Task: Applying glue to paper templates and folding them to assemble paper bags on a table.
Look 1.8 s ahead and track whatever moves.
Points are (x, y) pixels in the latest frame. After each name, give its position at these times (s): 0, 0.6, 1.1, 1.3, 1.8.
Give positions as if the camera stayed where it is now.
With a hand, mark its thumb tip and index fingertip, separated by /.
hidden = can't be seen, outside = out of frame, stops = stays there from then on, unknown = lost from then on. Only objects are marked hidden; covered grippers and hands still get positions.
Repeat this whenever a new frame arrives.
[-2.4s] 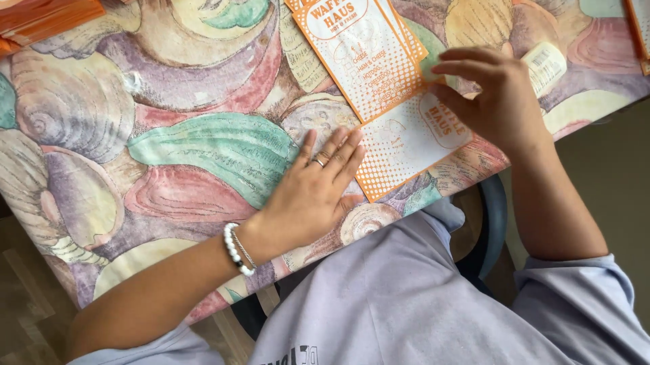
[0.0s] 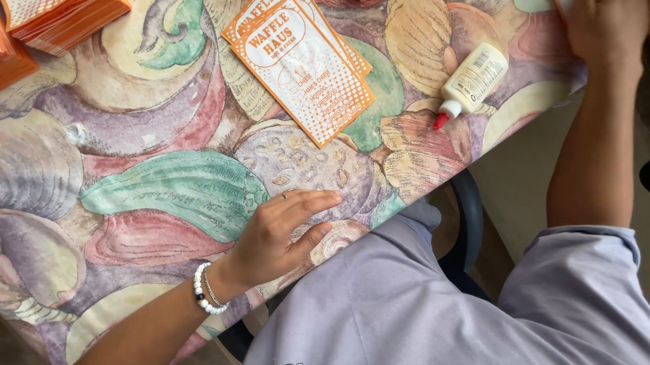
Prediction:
orange and white folded paper bag: (567, 10) (583, 19) stops
Waffle Haus paper bag template: (300, 71) (300, 71) (299, 67) (288, 94) (306, 87)
left hand: (330, 225)/(341, 201) (319, 165)/(315, 117) (276, 127)/(286, 109) (227, 115)/(239, 106) (291, 156)/(300, 123)
right hand: outside/(585, 16) (451, 38)/(486, 6) (339, 119)/(321, 93) (320, 190)/(289, 173) (403, 121)/(369, 82)

